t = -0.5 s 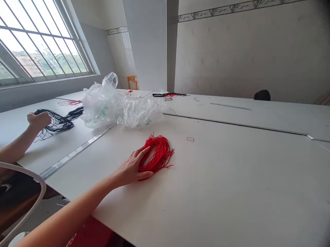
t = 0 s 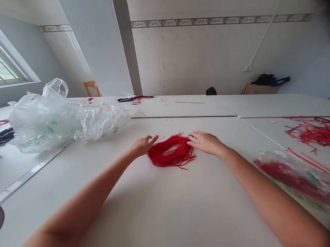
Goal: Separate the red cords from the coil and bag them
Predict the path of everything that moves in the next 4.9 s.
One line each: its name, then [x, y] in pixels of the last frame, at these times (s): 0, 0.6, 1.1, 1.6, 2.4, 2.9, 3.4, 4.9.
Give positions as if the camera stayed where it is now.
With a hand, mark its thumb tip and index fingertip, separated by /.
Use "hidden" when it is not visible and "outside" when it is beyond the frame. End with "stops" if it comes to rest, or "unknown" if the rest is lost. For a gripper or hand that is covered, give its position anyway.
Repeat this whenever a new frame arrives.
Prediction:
coil of red cords: [171, 151] [176, 146] [181, 143] [187, 139] [192, 137] [190, 140] [194, 140] [192, 135]
left hand: [158, 145]/[158, 140] [163, 142]/[161, 139] [155, 129]/[155, 128] [162, 138]/[164, 132] [163, 139]/[166, 134] stops
right hand: [188, 140]/[187, 137] [183, 146]/[184, 142] [190, 137]/[188, 137] [198, 133]/[198, 127] [185, 142]/[184, 138] [197, 138]/[192, 137] [198, 129]/[198, 129] [201, 138]/[200, 140]

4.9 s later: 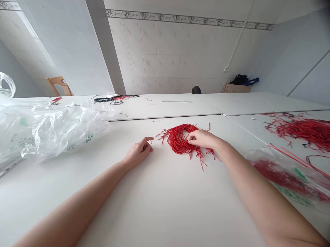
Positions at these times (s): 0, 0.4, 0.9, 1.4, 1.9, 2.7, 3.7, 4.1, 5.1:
knotted red cord: hidden hidden hidden hidden hidden hidden [154, 118] [160, 110] [153, 112]
left hand: [149, 147]/[154, 141] [149, 147]/[154, 141] [149, 146]/[153, 141] [149, 147]/[154, 141] [148, 147]/[153, 142] [148, 148]/[153, 141] [148, 132]/[149, 134] [142, 129]/[140, 132] [140, 127]/[139, 131]

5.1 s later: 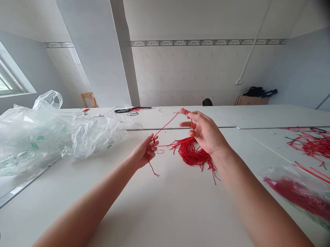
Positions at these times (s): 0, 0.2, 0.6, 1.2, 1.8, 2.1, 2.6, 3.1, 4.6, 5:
knotted red cord: [169, 123] [170, 124] [168, 152] [165, 141] [140, 138] [153, 136] [140, 140] [143, 141] [155, 147] [155, 148]
knotted red cord: hidden hidden hidden hidden hidden hidden [222, 117] [229, 113] [168, 137] [167, 140]
left hand: [156, 136]/[155, 139] [158, 138]/[155, 142] [159, 133]/[165, 140] [158, 109]/[162, 111] [134, 107]/[130, 98] [139, 106]/[134, 96] [130, 100]/[124, 93] [134, 103]/[130, 96] [163, 113]/[171, 111] [162, 114]/[170, 112]
right hand: [188, 114]/[190, 119] [192, 111]/[194, 117] [169, 131]/[167, 132] [173, 127]/[176, 130] [200, 149]/[203, 147] [201, 156]/[203, 152] [239, 96]/[242, 98] [225, 106]/[228, 105] [163, 123]/[166, 125] [162, 128]/[164, 126]

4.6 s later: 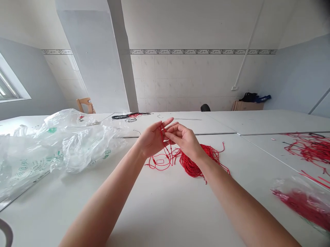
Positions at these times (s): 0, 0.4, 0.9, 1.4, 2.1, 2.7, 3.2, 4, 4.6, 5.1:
knotted red cord: [156, 159] [155, 160] [153, 153] [154, 155] [155, 155] [155, 156] [154, 155] [153, 156] [157, 157] [157, 158]
knotted red cord: [170, 148] [168, 151] [160, 149] hidden hidden hidden hidden hidden hidden hidden
knotted red cord: hidden hidden hidden hidden hidden hidden [216, 146] [184, 161] [172, 159] [170, 163]
left hand: [164, 122]/[173, 119] [163, 123]/[172, 121] [149, 116]/[152, 112] [154, 120]/[156, 114] [155, 119]/[156, 115] [155, 120]/[156, 115] [154, 119]/[154, 114] [152, 118]/[155, 116] [164, 126]/[174, 132] [172, 127]/[175, 138]
right hand: [164, 133]/[167, 134] [163, 138]/[166, 135] [193, 147]/[192, 144] [202, 167]/[203, 164] [200, 173]/[200, 165] [204, 169]/[204, 163] [209, 139]/[210, 135] [182, 130]/[176, 114] [179, 116]/[165, 117] [173, 122]/[167, 115]

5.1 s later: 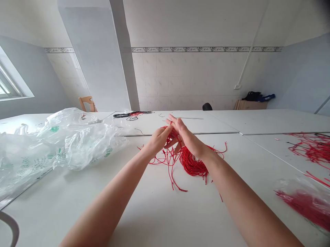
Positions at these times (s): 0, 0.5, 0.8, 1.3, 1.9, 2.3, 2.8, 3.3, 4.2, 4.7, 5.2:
knotted red cord: [158, 157] [156, 156] [157, 155] [157, 156] [158, 156] [158, 156] [147, 149] [146, 151] [147, 150] [148, 151] [156, 158]
knotted red cord: [172, 162] [164, 156] [166, 157] [166, 158] [167, 158] [167, 158] [154, 153] hidden hidden hidden hidden
knotted red cord: hidden hidden hidden hidden hidden hidden hidden hidden [222, 127] [219, 124] [173, 142]
left hand: [174, 126]/[176, 137] [160, 121]/[167, 118] [163, 121]/[171, 118] [161, 117]/[169, 117] [163, 118]/[173, 117] [161, 118]/[171, 115] [138, 106]/[140, 99] [138, 108]/[140, 96] [141, 110]/[142, 102] [142, 109]/[143, 104] [167, 118]/[168, 127]
right hand: [175, 120]/[169, 113] [163, 134]/[166, 132] [164, 134]/[165, 135] [162, 137]/[165, 141] [163, 136]/[167, 140] [163, 135]/[165, 140] [190, 143]/[191, 144] [198, 162]/[198, 161] [230, 106]/[232, 107] [216, 114]/[215, 116] [174, 128]/[176, 129]

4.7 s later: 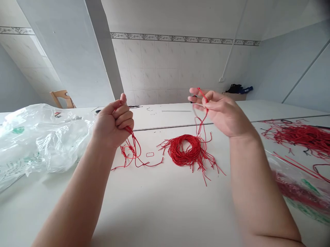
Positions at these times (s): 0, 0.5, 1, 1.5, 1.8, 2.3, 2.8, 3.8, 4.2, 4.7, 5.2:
knotted red cord: [131, 148] [141, 154] [143, 151] [146, 154] [144, 152] [144, 150] [143, 148] [131, 136] [115, 151] [132, 150] [133, 150]
knotted red cord: [202, 115] [158, 137] [162, 139] [161, 144] [156, 144] [154, 147] [151, 146] hidden hidden hidden hidden
left hand: [122, 103]/[122, 96] [150, 112]/[151, 121] [148, 114]/[160, 118] [153, 114]/[163, 122] [150, 113]/[164, 116] [145, 112]/[159, 111] [140, 110]/[151, 105] [95, 101]/[86, 88] [100, 100]/[92, 85] [123, 109]/[121, 103] [125, 110]/[124, 104]
right hand: [199, 105]/[198, 108] [158, 122]/[160, 123] [163, 115]/[161, 115] [158, 121]/[158, 120] [155, 124]/[153, 124] [150, 137]/[149, 137] [147, 140]/[152, 144] [153, 136]/[153, 136] [187, 153]/[187, 153] [185, 155]/[185, 153] [188, 148]/[187, 149]

